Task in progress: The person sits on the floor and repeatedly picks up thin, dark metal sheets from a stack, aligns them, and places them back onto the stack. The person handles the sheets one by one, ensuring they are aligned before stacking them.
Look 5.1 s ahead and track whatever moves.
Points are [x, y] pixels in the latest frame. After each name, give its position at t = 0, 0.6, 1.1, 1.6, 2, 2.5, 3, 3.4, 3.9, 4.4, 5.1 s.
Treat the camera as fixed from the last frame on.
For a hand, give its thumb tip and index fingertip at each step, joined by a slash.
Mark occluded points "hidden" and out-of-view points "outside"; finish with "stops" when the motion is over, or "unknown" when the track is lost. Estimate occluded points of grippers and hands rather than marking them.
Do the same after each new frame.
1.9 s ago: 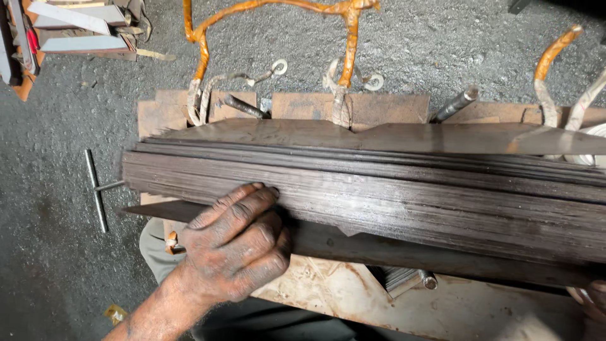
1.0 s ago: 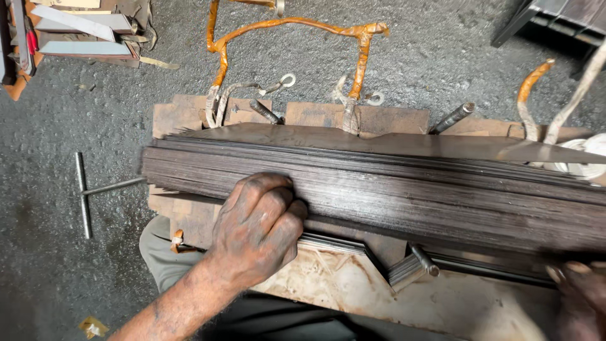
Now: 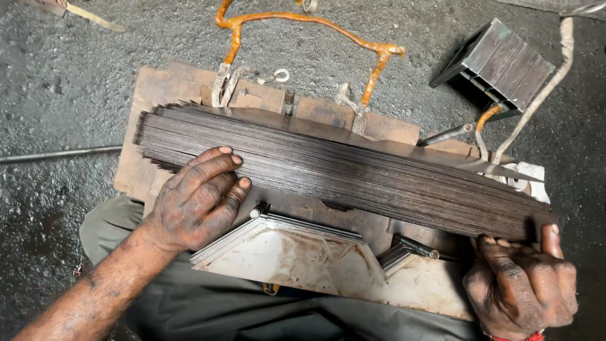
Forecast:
thin notched metal sheet: hidden hidden hidden hidden [367, 257] [366, 254] [337, 273] [309, 280] [322, 280] [337, 269] [323, 216]
thin notched silvery metal sheet: hidden hidden hidden hidden hidden hidden [330, 317] [287, 329] [336, 289] [364, 298] [223, 254]
left hand: [249, 189]/[240, 189] [250, 186]/[255, 181] [266, 186]/[253, 182] [263, 182]/[261, 166] [329, 273]/[356, 210] [321, 261]/[347, 213] [229, 261]/[227, 237] [237, 254]/[133, 205] [210, 280]/[126, 238] [219, 286]/[204, 258] [181, 170]/[184, 163]
right hand: [489, 247]/[489, 238] [443, 219]/[455, 222] [450, 215]/[465, 220] [396, 298]/[396, 253] [399, 292]/[393, 245] [402, 286]/[394, 235] [460, 313]/[454, 291] [413, 292]/[406, 259] [424, 314]/[413, 271] [366, 301]/[373, 273] [431, 241]/[446, 215]

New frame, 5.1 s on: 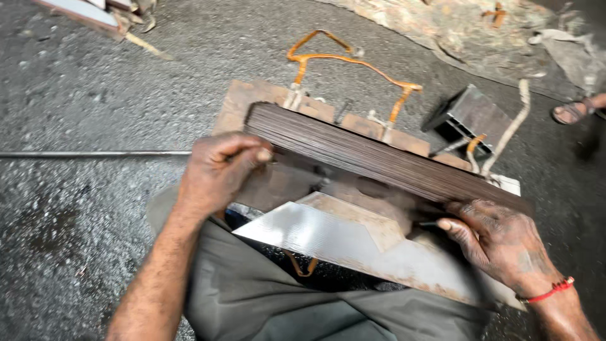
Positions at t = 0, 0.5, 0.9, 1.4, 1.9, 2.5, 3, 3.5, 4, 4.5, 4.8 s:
thin notched metal sheet: [365, 197] [328, 171] [334, 172] [334, 180] [336, 178] [336, 174] [335, 171] [351, 179] [332, 183] [340, 193] [339, 192]
left hand: [265, 153]/[267, 148] [246, 168]/[211, 135] [265, 193]/[230, 159] [256, 177]/[236, 159] [260, 172]/[241, 151] [264, 168]/[250, 148] [261, 170]/[245, 154] [220, 148]/[229, 131] [192, 144]/[207, 148] [226, 160]/[218, 158] [230, 159]/[218, 155]
right hand: [440, 226]/[451, 209] [327, 180]/[326, 160] [315, 182]/[314, 163] [310, 190]/[311, 172] [321, 193]/[320, 175] [314, 185]/[305, 160] [310, 182]/[295, 149] [370, 203]/[365, 170] [413, 217]/[425, 210] [426, 228]/[441, 222] [408, 221]/[420, 217]

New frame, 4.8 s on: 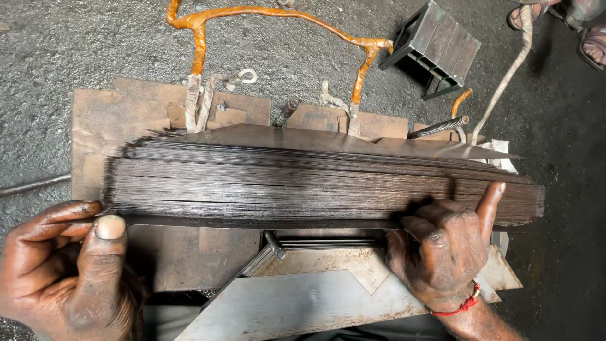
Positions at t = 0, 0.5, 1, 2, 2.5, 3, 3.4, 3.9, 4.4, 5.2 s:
thin notched metal sheet: [298, 224] [307, 223] [306, 220] [330, 216] hidden hidden hidden hidden hidden hidden
thin notched silvery metal sheet: [358, 305] [358, 305] [358, 305] [358, 305] [358, 305] [361, 286] [403, 225] [373, 229] [355, 219] [367, 225]
left hand: [111, 223]/[87, 222] [108, 215]/[92, 213] [111, 215]/[78, 213] [205, 224]/[177, 216] [205, 188]/[175, 189] [307, 327]/[329, 277] [278, 235]/[291, 210] [418, 241]/[437, 217] [457, 246]/[473, 217] [466, 252]/[484, 216]
right hand: [391, 225]/[408, 222] [400, 226]/[418, 229] [391, 223]/[397, 210] [432, 250]/[439, 227] [401, 312]/[407, 274] [421, 302]/[409, 285] [507, 244]/[509, 237] [456, 230]/[487, 228] [458, 227]/[468, 230] [459, 233]/[475, 227]

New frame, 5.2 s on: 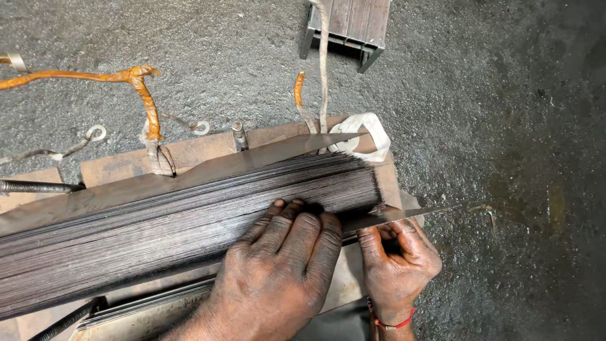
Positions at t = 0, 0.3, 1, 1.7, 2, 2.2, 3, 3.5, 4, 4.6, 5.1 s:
thin notched silvery metal sheet: [208, 260] [205, 259] [199, 257] [212, 247] [214, 246] [227, 248] [232, 247] [232, 247] [233, 248] [214, 241] [203, 250]
left hand: [319, 261]/[327, 214] [321, 257]/[330, 217] [325, 250]/[333, 208] [146, 278]/[152, 265] [125, 289]/[115, 285] [121, 298]/[112, 289] [116, 293]/[111, 285] [116, 288]/[114, 279] [120, 292]/[114, 290] [44, 317]/[48, 286] [61, 300]/[62, 296]
right hand: [365, 224]/[377, 212] [361, 220]/[374, 209] [361, 214]/[371, 212] [380, 206]/[394, 205] [388, 207]/[392, 208] [383, 216]/[386, 216] [382, 220]/[382, 218] [383, 221]/[383, 217] [380, 222]/[382, 218] [378, 213]/[376, 209] [362, 218]/[351, 207]

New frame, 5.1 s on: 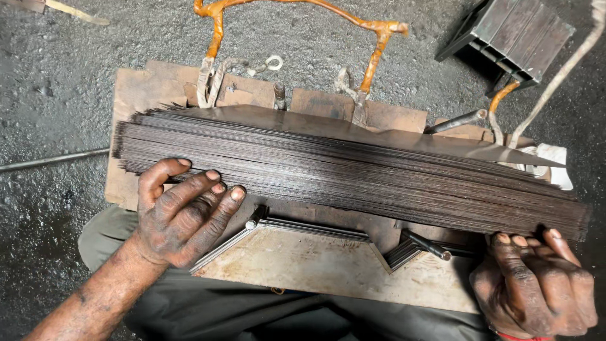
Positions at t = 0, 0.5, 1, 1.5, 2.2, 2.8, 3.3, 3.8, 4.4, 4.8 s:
thin notched silvery metal sheet: [346, 208] [348, 190] [351, 179] [349, 174] [349, 174] [349, 174] [350, 161] [346, 170] [363, 262] [363, 246]
left hand: [228, 198]/[239, 196] [240, 191]/[240, 181] [253, 192]/[231, 182] [320, 251]/[335, 202] [313, 248]/[336, 200] [298, 269]/[278, 230] [196, 188]/[190, 152] [189, 181]/[189, 177] [220, 273]/[229, 249] [292, 259]/[325, 212]
right hand: [503, 246]/[499, 231] [443, 209]/[462, 215] [451, 228]/[463, 225] [407, 284]/[415, 222] [410, 278]/[427, 219] [411, 287]/[431, 235] [412, 290]/[434, 235] [478, 227]/[503, 214] [487, 305]/[493, 298] [436, 295]/[465, 271]

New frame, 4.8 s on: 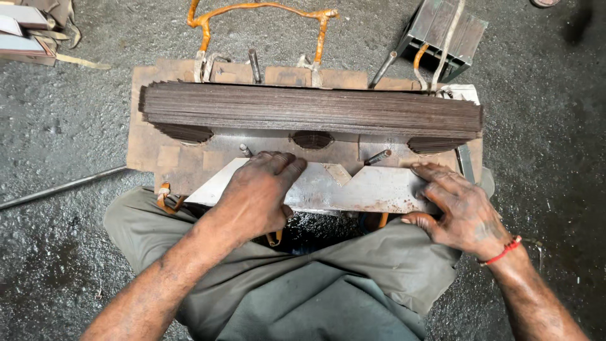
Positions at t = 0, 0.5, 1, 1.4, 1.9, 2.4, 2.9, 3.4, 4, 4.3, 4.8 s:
thin notched silvery metal sheet: [341, 194] [340, 196] [343, 196] [346, 197] [348, 197] [344, 195] [339, 190] [341, 188] [351, 202] [350, 218] [346, 205]
stack of notched metal sheets: [339, 177] [339, 177] [339, 177] [339, 177] [339, 177] [339, 177] [349, 189] [349, 188] [349, 198] [347, 209] [350, 201]
left hand: [282, 206]/[302, 161] [283, 215]/[304, 163] [297, 217]/[298, 155] [291, 212]/[306, 164] [291, 217]/[314, 159] [288, 205]/[320, 154] [283, 201]/[301, 153] [288, 201]/[305, 149] [303, 205]/[316, 170] [314, 206]/[318, 185] [295, 216]/[313, 171]
right hand: [406, 222]/[424, 196] [396, 224]/[404, 191] [406, 224]/[410, 185] [408, 227]/[409, 185] [398, 229]/[402, 184] [394, 222]/[397, 180] [392, 215]/[389, 163] [401, 195]/[383, 151] [399, 211]/[396, 165] [387, 214]/[403, 185] [399, 213]/[396, 171]

